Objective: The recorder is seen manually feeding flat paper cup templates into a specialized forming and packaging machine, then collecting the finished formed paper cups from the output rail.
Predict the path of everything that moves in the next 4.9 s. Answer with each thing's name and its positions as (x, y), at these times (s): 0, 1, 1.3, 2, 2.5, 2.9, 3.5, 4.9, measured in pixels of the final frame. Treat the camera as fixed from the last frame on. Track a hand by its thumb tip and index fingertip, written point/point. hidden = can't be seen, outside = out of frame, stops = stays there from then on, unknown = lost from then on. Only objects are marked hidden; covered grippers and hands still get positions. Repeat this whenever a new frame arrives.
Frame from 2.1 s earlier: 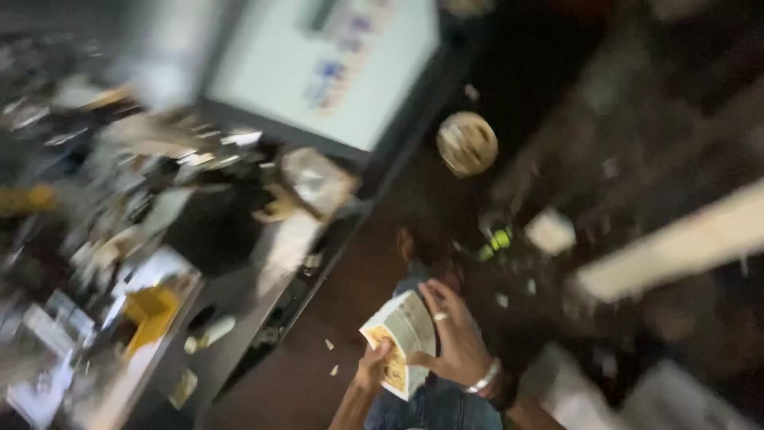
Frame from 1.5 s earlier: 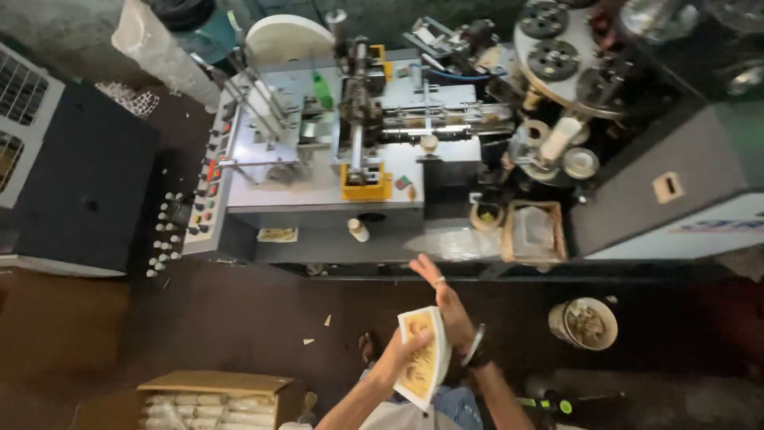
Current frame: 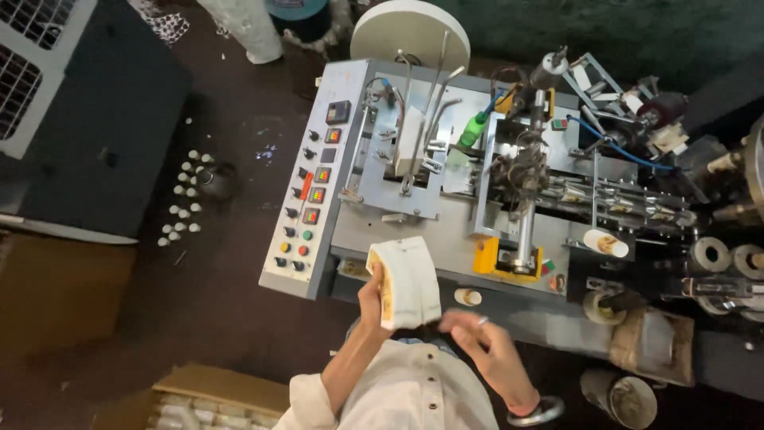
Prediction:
thick stack of printed paper cup templates: (403, 283) (391, 258) (394, 249) (402, 240) (404, 245) (404, 243) (369, 215) (445, 247)
left hand: (376, 263)/(407, 257) (377, 251)/(414, 260) (377, 239)/(417, 250) (388, 228)/(429, 233) (381, 232)/(419, 245) (382, 228)/(414, 238) (377, 214)/(398, 225) (446, 246)/(447, 243)
right hand: (457, 332)/(447, 320) (408, 270)/(431, 244) (416, 260)/(442, 233) (426, 258)/(454, 235) (432, 263)/(448, 242) (449, 264)/(470, 246) (462, 257)/(469, 249) (470, 259)/(474, 256)

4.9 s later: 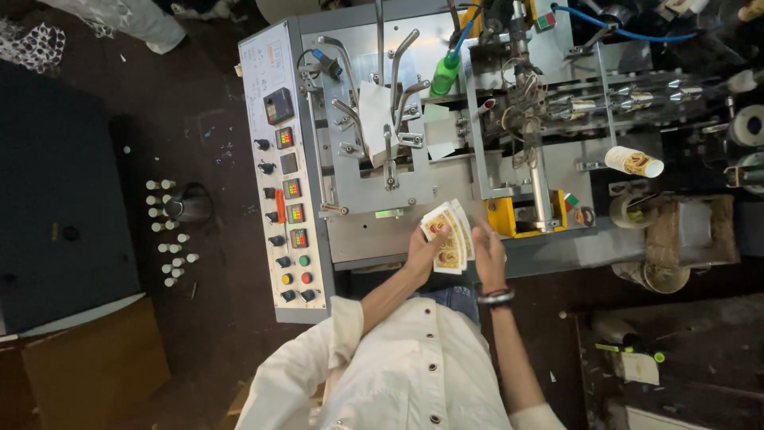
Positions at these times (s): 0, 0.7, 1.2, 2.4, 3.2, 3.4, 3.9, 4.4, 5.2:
thick stack of printed paper cup templates: (449, 236) (459, 228) (465, 223) stops
thin bunch of printed paper cup templates: hidden hidden hidden (402, 281) (380, 239) (380, 240) (380, 240) (380, 240) hidden
thin bunch of printed paper cup templates: hidden hidden hidden hidden hidden (466, 227) (428, 253) (416, 266) (383, 236)
left hand: (448, 227)/(447, 221) (463, 223)/(459, 210) (428, 247)/(431, 239) (417, 275)/(410, 255) (375, 252)/(357, 223) (386, 255)/(372, 227) (430, 266)/(424, 216) (418, 263)/(413, 253) (375, 253)/(355, 220)
right hand: (477, 230)/(478, 219) (478, 229)/(489, 215) (472, 240)/(491, 223) (417, 301)/(418, 273) (460, 245)/(472, 226) (467, 243)/(480, 221) (431, 273)/(442, 243) (422, 287)/(423, 259) (400, 247)/(398, 217)

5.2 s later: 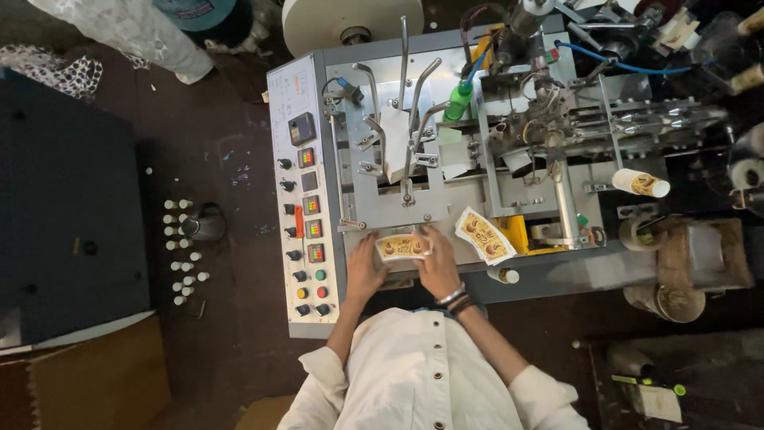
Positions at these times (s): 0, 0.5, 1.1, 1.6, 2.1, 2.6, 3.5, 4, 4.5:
thin bunch of printed paper cup templates: hidden hidden (490, 236) (436, 277) (423, 278) (405, 246) stops
thin bunch of printed paper cup templates: hidden hidden hidden hidden hidden hidden (454, 256) (454, 282) (451, 269)
left hand: (390, 266)/(373, 233) (401, 264)/(377, 239) (428, 271)/(415, 232) (440, 283)/(435, 239) (426, 276)/(421, 259) (389, 266)/(378, 238) (459, 282)/(453, 229) (456, 285)/(454, 240) (460, 283)/(463, 245)
right hand: (416, 260)/(416, 230) (427, 262)/(448, 232) (474, 256)/(489, 236) (435, 316)/(441, 284) (427, 304)/(427, 284) (414, 264)/(420, 233) (451, 298)/(458, 269) (453, 326)/(458, 286) (455, 304)/(458, 278)

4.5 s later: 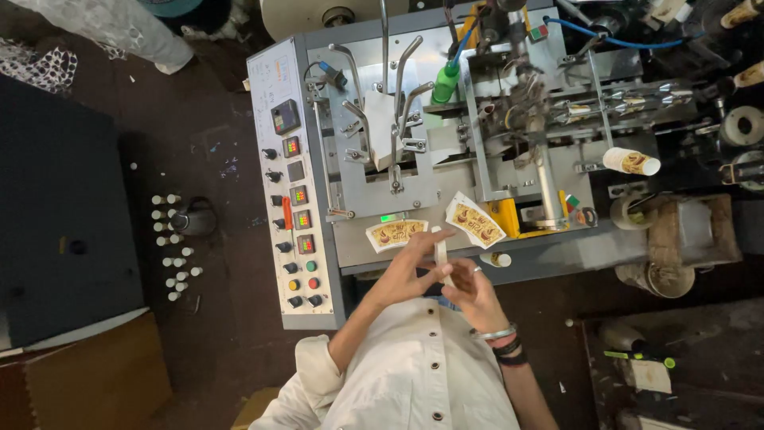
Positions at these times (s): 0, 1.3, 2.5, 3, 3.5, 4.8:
thin bunch of printed paper cup templates: (441, 256) (429, 266) (432, 279) (433, 281) (428, 272) (396, 247)
left hand: (448, 270)/(451, 231) (437, 296)/(431, 230) (432, 307)/(431, 244) (435, 311)/(432, 250) (438, 309)/(441, 241) (397, 262)/(381, 231)
right hand: (446, 290)/(448, 264) (429, 297)/(447, 256) (437, 301)/(453, 260) (443, 292)/(460, 256) (432, 304)/(445, 263) (416, 268)/(419, 235)

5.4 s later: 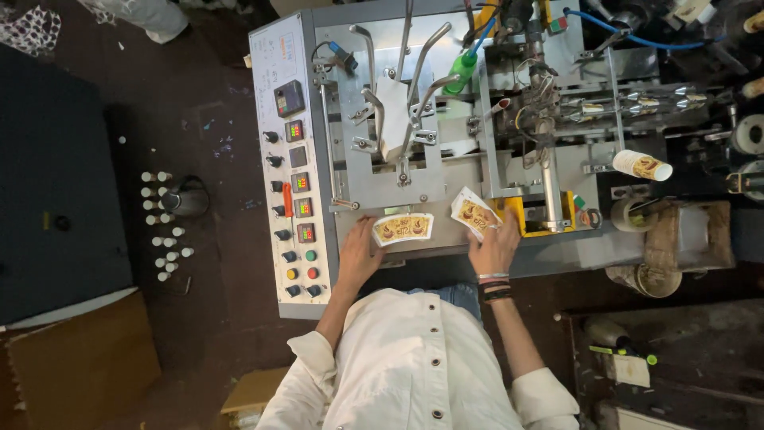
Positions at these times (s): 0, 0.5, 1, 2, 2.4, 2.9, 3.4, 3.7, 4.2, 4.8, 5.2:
thin bunch of printed paper cup templates: hidden (484, 215) (435, 252) (411, 262) (406, 254) (399, 230) stops
thin bunch of printed paper cup templates: hidden hidden hidden hidden hidden hidden hidden (486, 220) (427, 263) (409, 261) (416, 263)
left hand: (383, 250)/(372, 218) (391, 248)/(375, 217) (421, 254)/(418, 235) (415, 261)/(407, 242) (400, 260)/(391, 230) (386, 248)/(373, 217) (387, 246)/(370, 216) (410, 253)/(395, 220) (431, 263)/(425, 253) (410, 248)/(408, 237) (419, 248)/(416, 240)
right hand: (471, 234)/(489, 209) (477, 232)/(497, 209) (429, 269)/(433, 241) (416, 292)/(413, 262) (413, 276)/(422, 253) (413, 245)/(419, 209) (471, 235)/(486, 213) (476, 239)/(495, 218) (434, 284)/(436, 252) (417, 285)/(413, 261) (419, 282)/(421, 265)

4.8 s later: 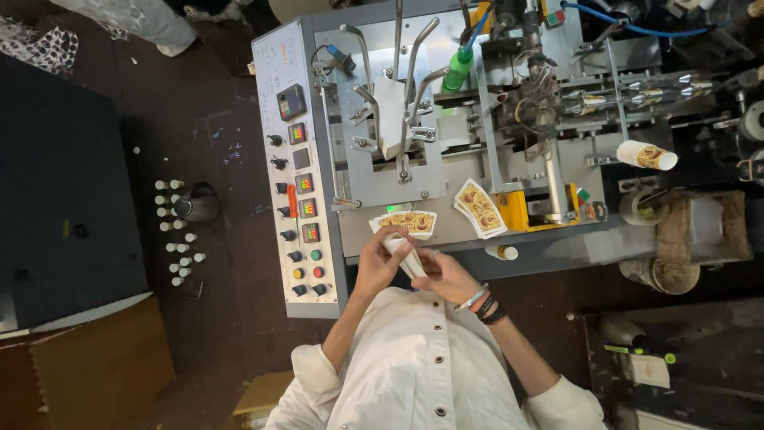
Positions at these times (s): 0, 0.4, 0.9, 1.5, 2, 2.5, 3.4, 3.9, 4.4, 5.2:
thin bunch of printed paper cup templates: (406, 257) (413, 259) (402, 225) (402, 226) (402, 226) (402, 226) hidden hidden hidden hidden
thin bunch of printed paper cup templates: hidden hidden hidden (485, 208) (422, 266) (429, 266) (400, 224) (398, 225) (398, 225) hidden
thin bunch of printed paper cup templates: hidden hidden hidden hidden hidden hidden hidden (483, 211) (420, 255) (401, 225)
left hand: (408, 245)/(407, 235) (418, 245)/(415, 238) (383, 246)/(375, 214) (389, 247)/(372, 216) (421, 262)/(406, 209) (427, 263)/(427, 246) (382, 243)/(369, 215) (393, 247)/(374, 212) (416, 258)/(407, 245) (387, 247)/(373, 213)
right hand: (416, 282)/(413, 259) (419, 279)/(422, 263) (412, 246)/(417, 206) (477, 228)/(497, 210) (425, 316)/(428, 263) (432, 284)/(434, 258) (426, 227)/(444, 198) (478, 227)/(499, 204) (426, 272)/(422, 248) (414, 237)/(430, 200)

